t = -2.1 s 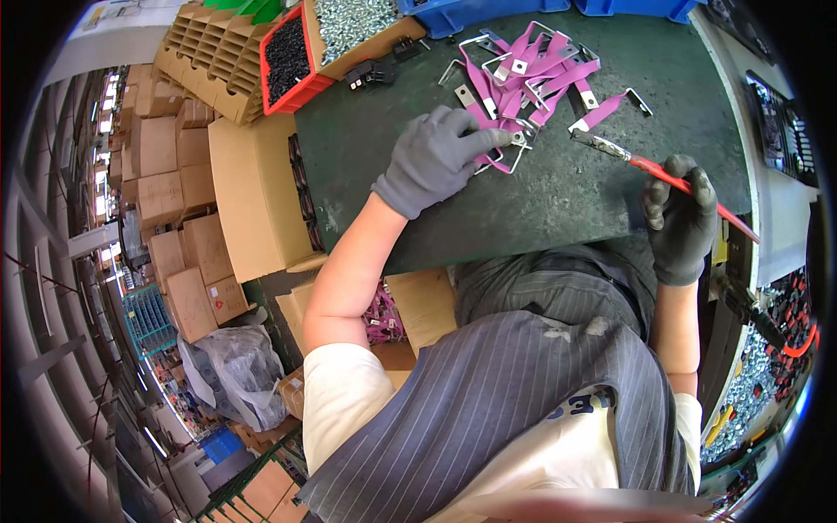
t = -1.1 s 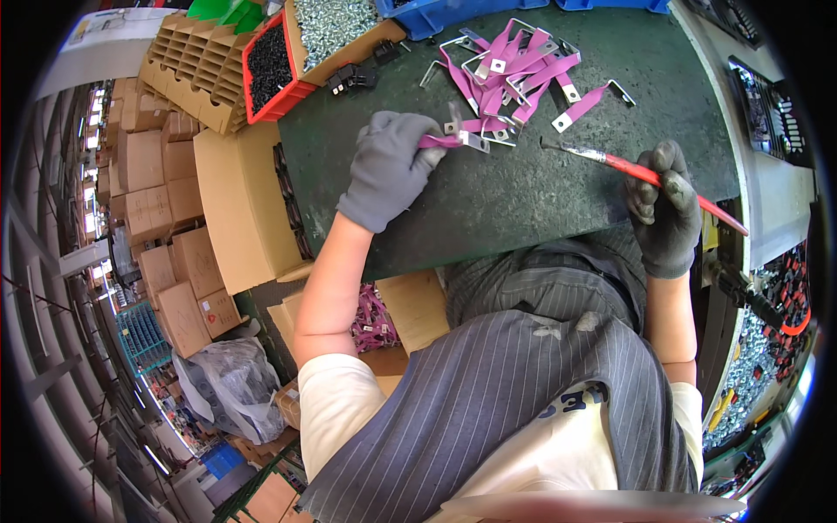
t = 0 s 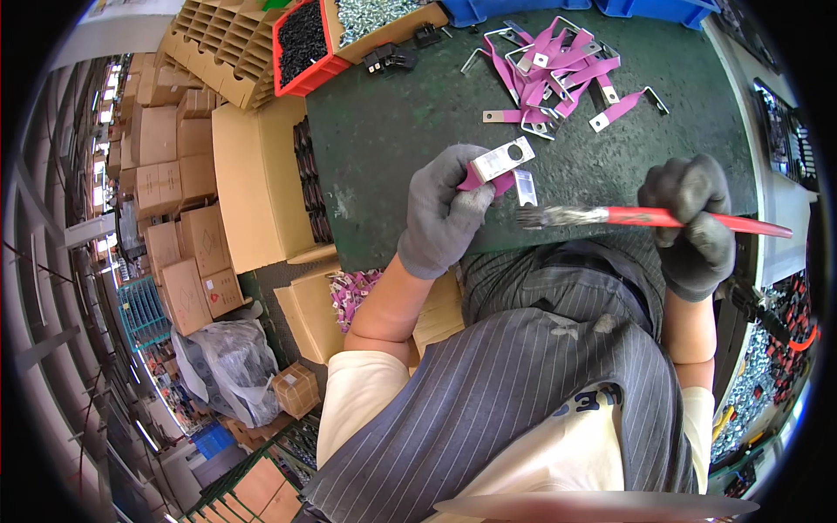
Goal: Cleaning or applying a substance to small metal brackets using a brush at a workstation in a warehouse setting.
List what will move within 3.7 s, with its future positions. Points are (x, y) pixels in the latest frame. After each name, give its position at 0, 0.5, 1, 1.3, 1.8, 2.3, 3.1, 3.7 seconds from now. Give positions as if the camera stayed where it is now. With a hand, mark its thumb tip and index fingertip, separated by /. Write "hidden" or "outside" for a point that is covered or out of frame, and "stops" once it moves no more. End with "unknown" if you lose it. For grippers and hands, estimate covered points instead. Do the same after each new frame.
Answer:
red-handled brush: (654, 217) (670, 206) (675, 177) (675, 178) (676, 181) (663, 173) (671, 175) (677, 222)
bunch of pink-sleeved metal brackets: (498, 173) (470, 138) (482, 48) (483, 60) (447, 47) (475, 69) (495, 160) (506, 204)
pink-sleeved metal bracket: (502, 71) (502, 71) (490, 63) (483, 60) (472, 54) (472, 57) stops
left hand: (487, 185)/(497, 167) (469, 150)/(481, 130) (502, 54)/(474, 54) (500, 70)/(485, 73) (461, 63)/(441, 37) (484, 76)/(469, 63) (510, 167)/(507, 145) (520, 208)/(516, 184)
right hand: (709, 228)/(697, 212) (698, 212)/(682, 198) (697, 175)/(682, 171) (697, 176)/(681, 169) (696, 181)/(680, 171) (682, 174)/(667, 162) (713, 181)/(690, 166) (710, 227)/(700, 216)

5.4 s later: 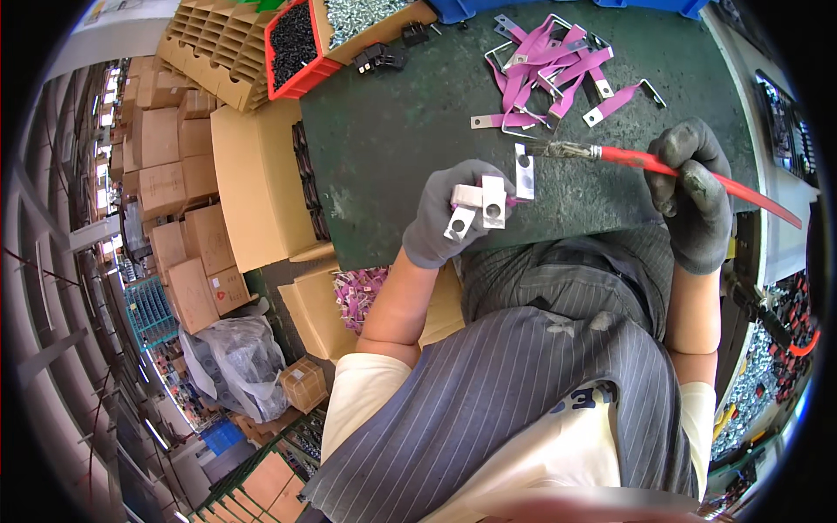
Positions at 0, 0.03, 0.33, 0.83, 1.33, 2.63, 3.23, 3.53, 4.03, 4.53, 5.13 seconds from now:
red-handled brush: (664, 166) (663, 168) (661, 189) (671, 207) (690, 172) (689, 173) (667, 171) (648, 201) (656, 218) (663, 222) (667, 228)
bunch of pink-sleeved metal brackets: (487, 197) (489, 201) (494, 213) (479, 205) (425, 122) (472, 121) (466, 144) (479, 154) (486, 164) (492, 166) (497, 164)
left hand: (501, 211)/(503, 183) (503, 217)/(506, 188) (512, 228)/(506, 194) (511, 221)/(494, 189) (459, 130)/(452, 119) (465, 109)/(482, 92) (494, 165)/(486, 139) (506, 171)/(498, 138) (502, 181)/(501, 148) (499, 173)/(492, 150) (498, 176)/(490, 146)
right hand: (700, 164)/(672, 149) (698, 167)/(673, 151) (695, 199)/(680, 194) (685, 230)/(675, 215) (710, 181)/(694, 165) (713, 185)/(698, 170) (711, 188)/(694, 176) (679, 223)/(665, 214) (685, 243)/(673, 232) (689, 239)/(678, 230) (701, 270)/(690, 242)

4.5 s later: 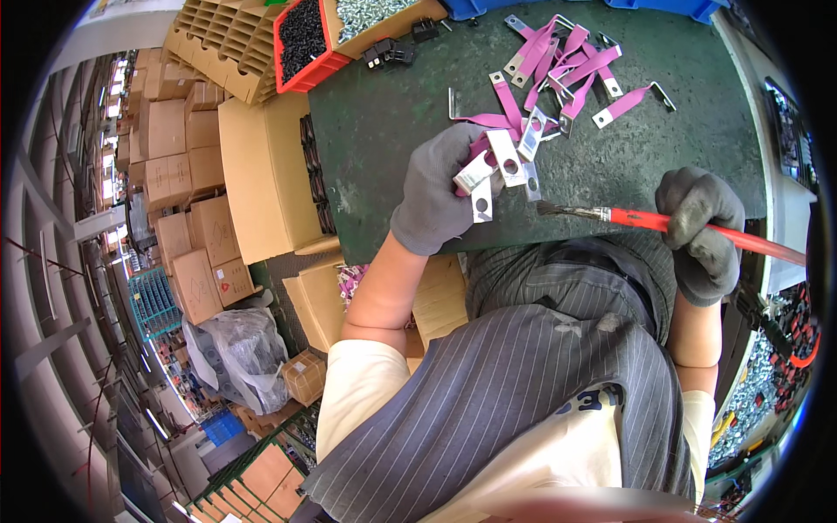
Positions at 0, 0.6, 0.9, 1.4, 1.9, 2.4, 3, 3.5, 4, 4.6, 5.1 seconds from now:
red-handled brush: (670, 225) (674, 231) (670, 226) (682, 196) (664, 183) (665, 182) (672, 186) (658, 201) (667, 236) (697, 193) (702, 185)
bunch of pink-sleeved metal brackets: (498, 163) (504, 161) (505, 172) (440, 129) (476, 136) (436, 104) (440, 82) (475, 180) (487, 202) (448, 107) hidden
left hand: (505, 171)/(499, 147) (505, 174)/(497, 144) (516, 187)/(507, 152) (469, 150)/(452, 125) (463, 135)/(471, 113) (460, 116)/(435, 124) (455, 96)/(443, 78) (503, 191)/(498, 152) (508, 202)/(509, 160) (487, 118)/(465, 91) unknown
right hand: (696, 243)/(684, 233) (707, 275)/(696, 245) (698, 252)/(690, 240) (698, 207)/(682, 197) (678, 187)/(662, 175) (681, 188)/(665, 176) (683, 190)/(666, 174) (698, 212)/(674, 200) (704, 254)/(689, 244) (704, 195)/(688, 181) (703, 184)/(691, 168)

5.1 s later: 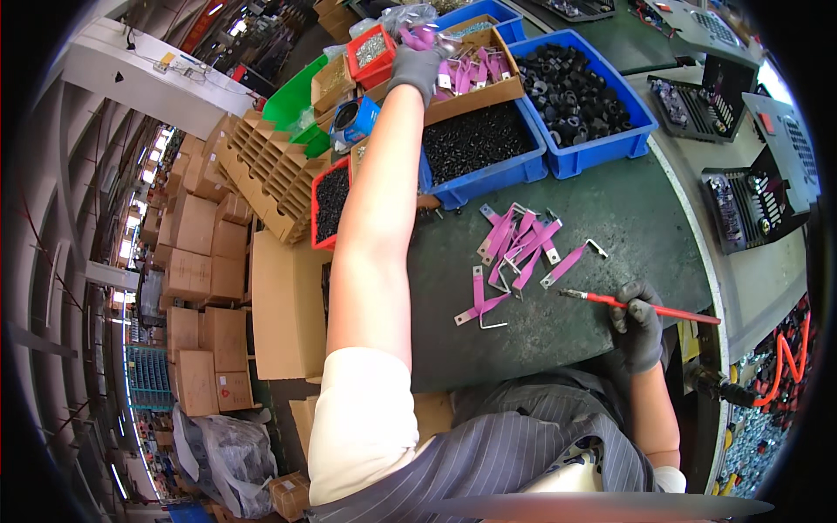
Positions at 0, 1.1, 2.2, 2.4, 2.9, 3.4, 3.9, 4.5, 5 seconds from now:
red-handled brush: (638, 307) (634, 299) (604, 305) (606, 300) (550, 311) (559, 309) (582, 317) (573, 340) (571, 340)
pink-sleeved metal bracket: (479, 292) (473, 303) (453, 307) (460, 300) (485, 296) (498, 293) (511, 319) (509, 343) (506, 345)
left hand: (450, 48)/(432, 50) (476, 307)/(481, 301) (440, 308)/(454, 299) (458, 298)/(474, 293) (485, 293)/(510, 273) (499, 294)/(511, 278) (499, 331)/(493, 299) (499, 363)/(498, 342) (500, 367)/(499, 341)
right hand: (638, 306)/(629, 297) (657, 300)/(642, 288) (623, 323)/(595, 292) (630, 317)/(604, 286) (522, 323)/(532, 287) (534, 316)/(544, 291) (559, 331)/(567, 313) (559, 345)/(564, 336) (554, 345)/(562, 339)

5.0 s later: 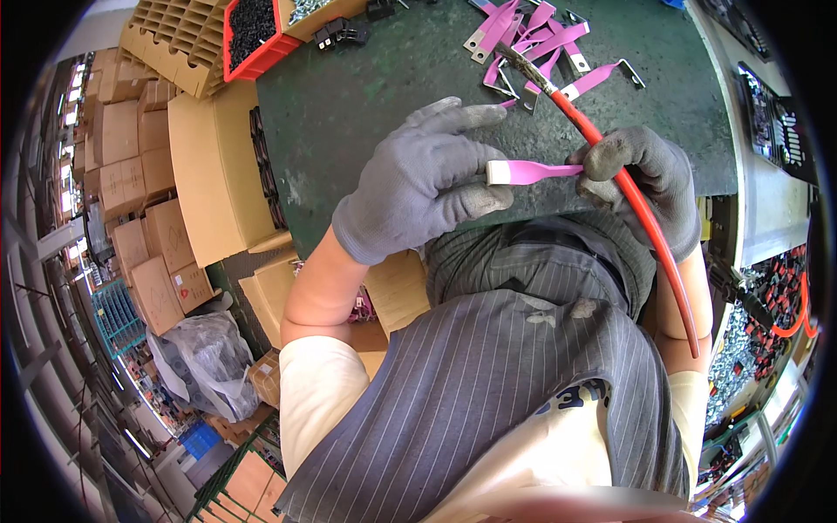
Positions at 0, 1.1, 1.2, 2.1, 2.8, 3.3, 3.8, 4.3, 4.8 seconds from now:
red-handled brush: (621, 179) (615, 199) (614, 202) (601, 200) (668, 172) (626, 181) (587, 191) (601, 140) (709, 137)
pink-sleeved metal bracket: (531, 171) (536, 178) (531, 179) (521, 180) (538, 144) (532, 157) (522, 159) (526, 84) (517, 136)
left hand: (513, 208)/(505, 167) (520, 186)/(503, 169) (518, 186)/(502, 168) (513, 192)/(501, 170) (503, 159)/(505, 132) (515, 170)/(504, 155) (501, 160)/(490, 130) (501, 156)/(479, 109) (522, 177)/(538, 170)
right hand: (594, 182)/(608, 175) (584, 207)/(601, 198) (591, 203)/(598, 200) (572, 201)/(576, 194) (615, 165)/(617, 129) (599, 178)/(609, 169) (568, 196)/(579, 186) (557, 133)/(587, 126) (761, 176)/(714, 124)

